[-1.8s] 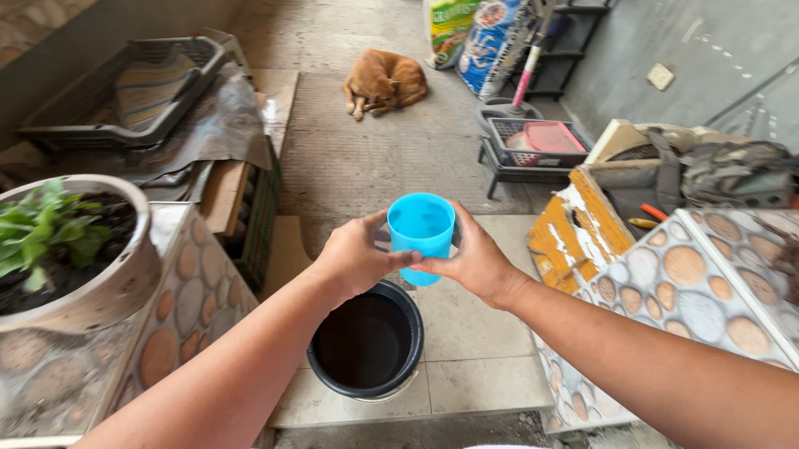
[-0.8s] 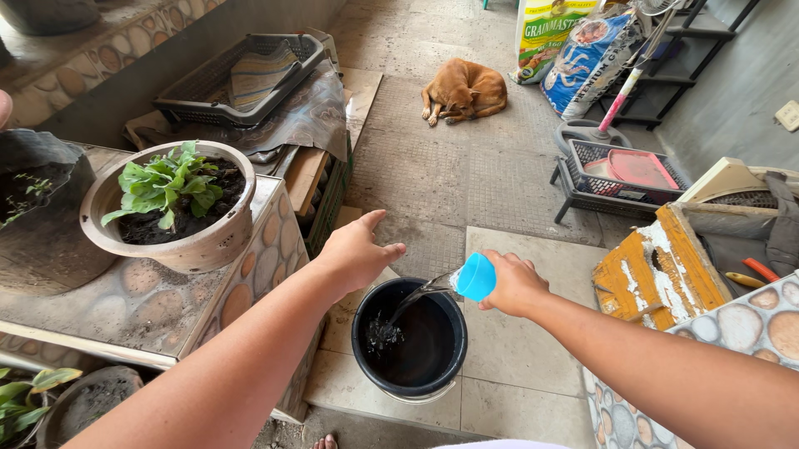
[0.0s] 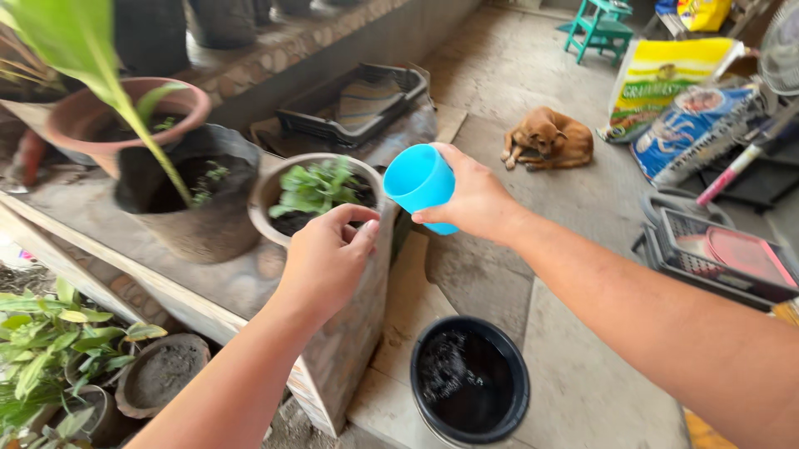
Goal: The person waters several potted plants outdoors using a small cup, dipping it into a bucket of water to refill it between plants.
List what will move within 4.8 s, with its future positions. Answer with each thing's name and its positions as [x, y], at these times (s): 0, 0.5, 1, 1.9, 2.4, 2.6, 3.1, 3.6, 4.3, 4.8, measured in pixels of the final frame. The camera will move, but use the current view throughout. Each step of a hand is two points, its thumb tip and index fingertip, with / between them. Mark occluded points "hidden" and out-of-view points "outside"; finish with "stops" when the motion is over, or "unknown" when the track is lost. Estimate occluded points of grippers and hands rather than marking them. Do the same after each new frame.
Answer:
blue plastic cup: [423, 187] [385, 162] [362, 147] [372, 139] [348, 135] [295, 118] [225, 135] [245, 118] [499, 285] [484, 374]
left hand: [375, 227]/[375, 218] [284, 218]/[286, 211] [276, 203]/[290, 195] [276, 200]/[286, 196] [245, 212]/[257, 202] [219, 209]/[225, 207] [180, 222]/[178, 197] [218, 198]/[226, 181] [420, 287]/[422, 276] [422, 338]/[421, 329]
right hand: [418, 219]/[430, 148] [377, 197]/[386, 120] [354, 183]/[366, 106] [366, 175]/[373, 100] [329, 162]/[361, 99] [283, 152]/[307, 71] [255, 153]/[201, 102] [245, 159]/[245, 74] [481, 282]/[509, 262] [490, 398]/[487, 359]

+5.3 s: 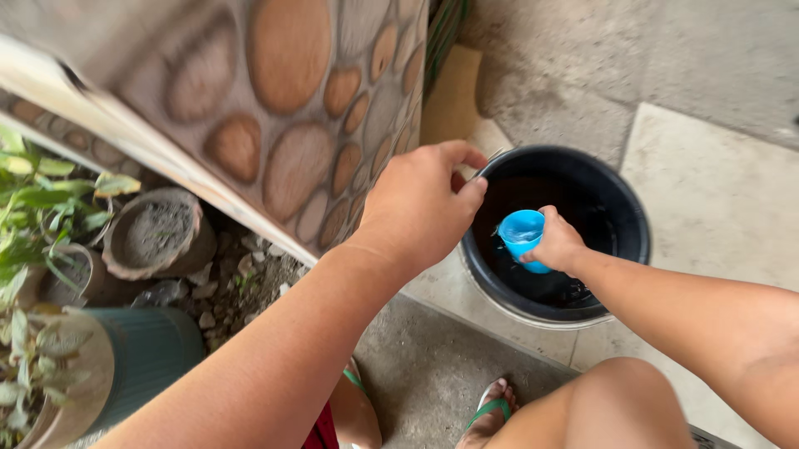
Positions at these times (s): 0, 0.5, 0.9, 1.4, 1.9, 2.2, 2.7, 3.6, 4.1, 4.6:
blue plastic cup: [526, 239] [606, 107] hidden hidden hidden hidden hidden hidden hidden hidden
left hand: [483, 182]/[480, 167] [650, 40]/outside unknown
right hand: [521, 262]/[537, 211] [580, 155]/[635, 64] unknown

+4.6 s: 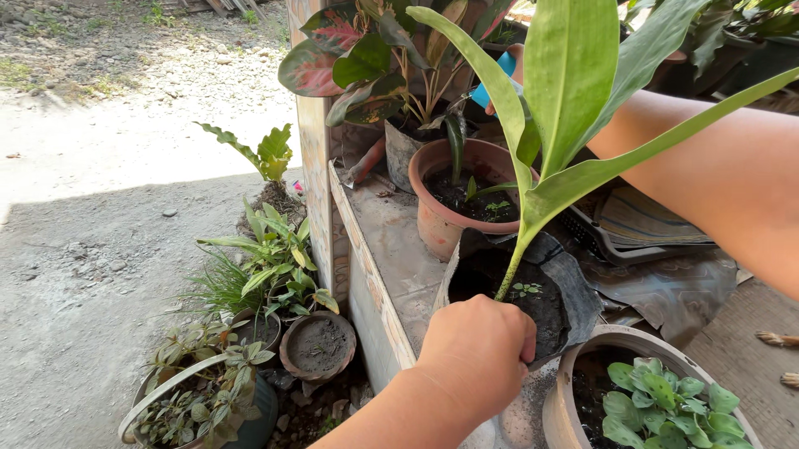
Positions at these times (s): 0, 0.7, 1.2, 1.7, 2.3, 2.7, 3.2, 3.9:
blue plastic cup: [494, 80] [511, 82] [511, 72] [678, 142] hidden hidden hidden outside
left hand: [513, 374]/[520, 367] [507, 372]/[519, 366] [518, 371]/[527, 364] [687, 402]/[681, 394] outside unknown
right hand: [501, 90]/[512, 66] [507, 73]/[523, 51] [504, 68]/[520, 45] [680, 135]/[707, 87] unknown

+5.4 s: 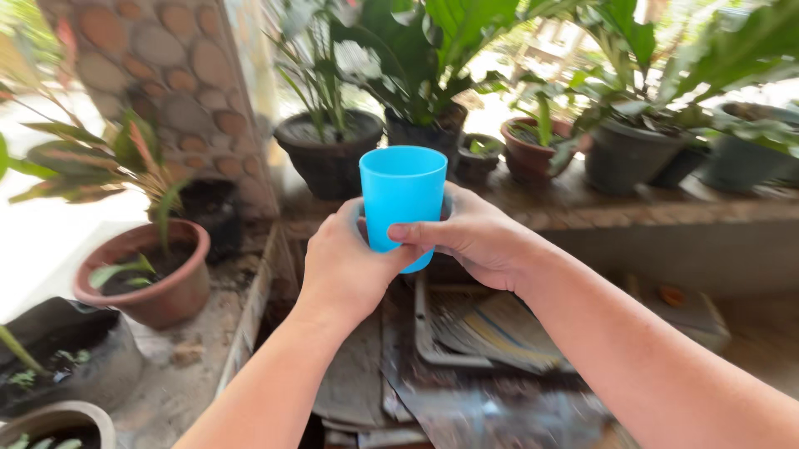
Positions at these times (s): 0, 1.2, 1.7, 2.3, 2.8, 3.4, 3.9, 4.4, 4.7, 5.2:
blue plastic cup: [402, 206] [334, 97] [377, 100] [382, 104] [371, 98] [388, 105] [386, 102] [386, 106] [376, 111] [290, 141]
left hand: [423, 245]/[384, 215] [321, 127]/[315, 109] [303, 120]/[298, 114] [301, 118]/[296, 115] [302, 117]/[298, 114] [304, 116]/[301, 113] [305, 115]/[301, 113] [300, 115]/[297, 112] [293, 119]/[287, 114] [284, 191]/[268, 186]
right hand: [397, 230]/[386, 198] [322, 97]/[335, 92] [366, 104]/[387, 91] [371, 108]/[395, 101] [364, 106]/[384, 96] [378, 111]/[399, 99] [380, 112]/[397, 89] [385, 119]/[395, 92] [366, 114]/[383, 108] [279, 143]/[287, 134]

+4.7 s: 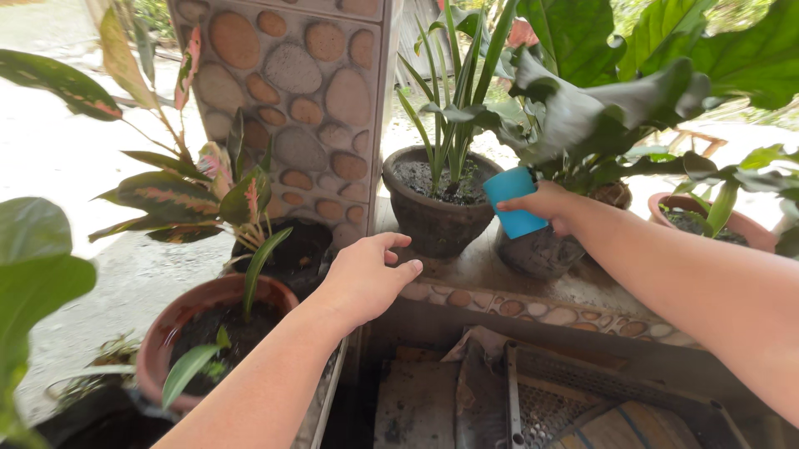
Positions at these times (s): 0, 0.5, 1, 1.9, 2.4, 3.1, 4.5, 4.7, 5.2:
blue plastic cup: [516, 202] [405, 314] outside outside outside outside outside outside [633, 417]
left hand: [417, 268]/[403, 239] outside outside outside outside outside outside outside outside/[583, 342]
right hand: [504, 208]/[525, 195] [391, 342]/[400, 284] outside outside outside outside outside outside outside/[647, 315]

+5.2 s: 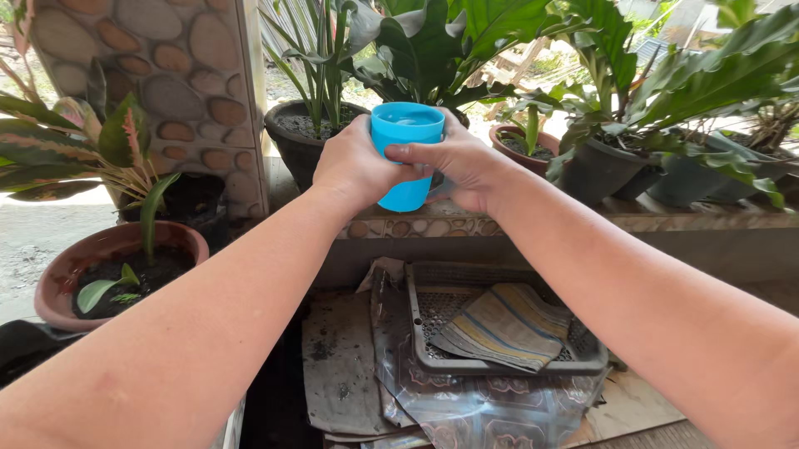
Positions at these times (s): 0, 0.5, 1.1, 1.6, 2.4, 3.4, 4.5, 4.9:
blue plastic cup: [406, 155] [403, 123] [385, 94] [378, 98] [375, 81] [373, 88] [392, 100] [395, 105]
left hand: [430, 175]/[385, 136] [423, 140]/[384, 108] [399, 108]/[375, 88] [378, 119]/[352, 92] [352, 119]/[334, 103] [354, 115]/[341, 104] [365, 117]/[353, 104] [365, 114]/[353, 102]
right hand: [393, 152]/[411, 113] [396, 119]/[403, 87] [376, 85]/[382, 71] [369, 92]/[383, 82] [365, 74]/[380, 66] [360, 80]/[373, 70] [379, 92]/[398, 87] [380, 102]/[400, 91]

